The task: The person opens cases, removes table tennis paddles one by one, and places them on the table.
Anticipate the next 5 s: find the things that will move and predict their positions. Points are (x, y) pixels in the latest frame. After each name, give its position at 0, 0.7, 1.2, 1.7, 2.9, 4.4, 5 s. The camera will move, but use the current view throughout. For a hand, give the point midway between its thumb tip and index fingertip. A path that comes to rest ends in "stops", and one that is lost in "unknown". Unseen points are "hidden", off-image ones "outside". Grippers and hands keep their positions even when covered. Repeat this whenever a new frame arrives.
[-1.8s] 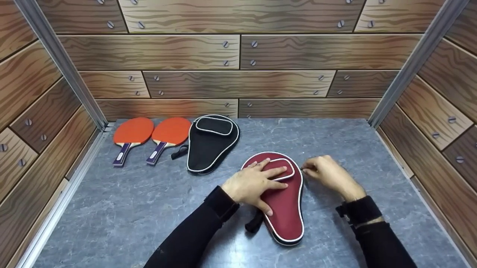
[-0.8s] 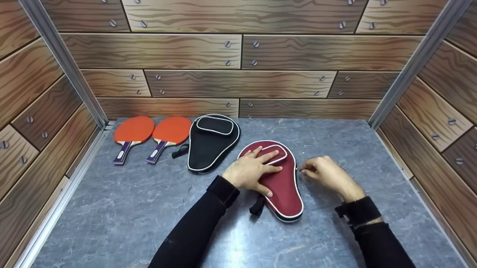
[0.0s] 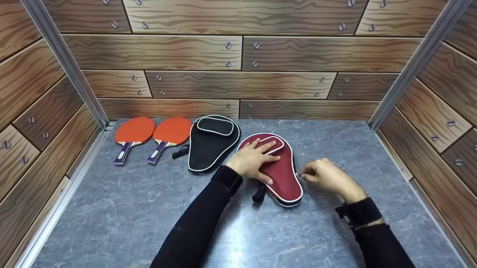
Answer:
red paddle case with white trim: (274, 168) (276, 158) (276, 158) (277, 158) (276, 160) (269, 170) (268, 169)
right hand: (305, 180) (311, 185) (311, 191) (303, 198) (287, 194) (302, 174) (305, 173)

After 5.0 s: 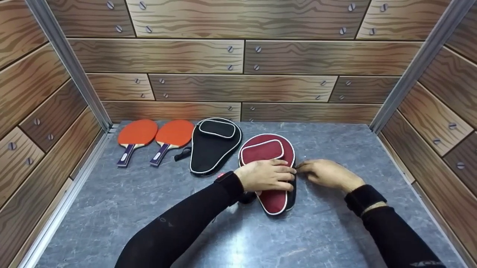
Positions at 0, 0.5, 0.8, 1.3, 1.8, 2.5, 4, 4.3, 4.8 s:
red paddle case with white trim: (270, 171) (266, 167) (260, 170) (252, 177) (250, 178) (250, 181) stops
black-faced paddle with purple handle: hidden hidden (266, 162) (266, 162) (266, 162) (266, 162) (264, 162) (264, 157) (266, 149)
left hand: (288, 187) (280, 178) (267, 177) (247, 188) (244, 189) (241, 198) (240, 202) (240, 202) unknown
right hand: (306, 176) (305, 176) (305, 175) (305, 175) (305, 176) (298, 176) (274, 196) (275, 184) (285, 164)

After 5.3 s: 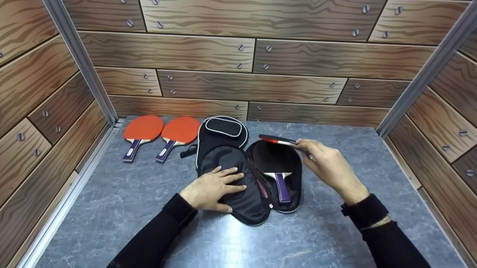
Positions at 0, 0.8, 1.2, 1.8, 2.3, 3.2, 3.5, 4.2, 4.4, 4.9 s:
black-faced paddle with purple handle: (282, 141) (325, 131) (340, 132) (349, 133) (350, 133) (359, 141) stops
right hand: (306, 154) (342, 141) (355, 141) (365, 143) (368, 145) (371, 160) (372, 160) (368, 163) (359, 156) (336, 152)

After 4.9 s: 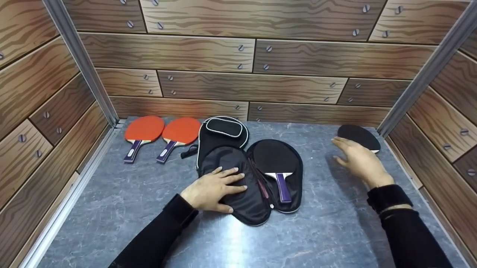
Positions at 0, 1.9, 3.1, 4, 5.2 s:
black-faced paddle with purple handle: (277, 164) (277, 164) (276, 162) (277, 154) (297, 133)
right hand: (337, 152) (294, 183) (285, 196) (292, 177) (315, 153)

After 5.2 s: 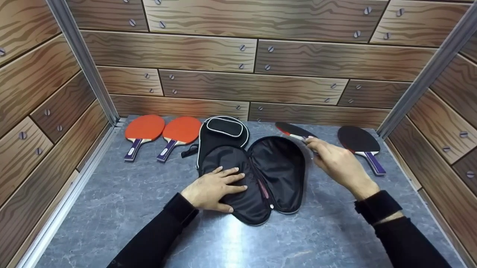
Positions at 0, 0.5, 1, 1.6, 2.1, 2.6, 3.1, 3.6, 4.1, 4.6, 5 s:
black-faced paddle with purple handle: (297, 133) (309, 133) (316, 137) (319, 139) (319, 140) stops
right hand: (316, 154) (326, 151) (329, 153) (327, 157) (327, 163) (332, 167) (316, 164) (299, 173) (294, 183) (291, 187) (290, 189)

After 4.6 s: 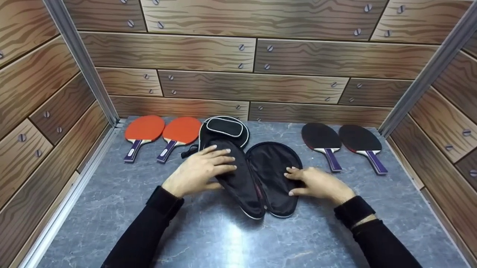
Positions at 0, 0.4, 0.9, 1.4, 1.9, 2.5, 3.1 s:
red paddle case with white trim: (254, 179) (254, 179) (256, 178) (259, 176) (264, 175) (269, 177) (269, 181)
left hand: (237, 180) (237, 166) (238, 151) (255, 155) (269, 155) (282, 159) (285, 163)
right hand: (292, 186) (290, 189) (287, 190) (286, 190) (293, 189) (307, 173) (296, 186)

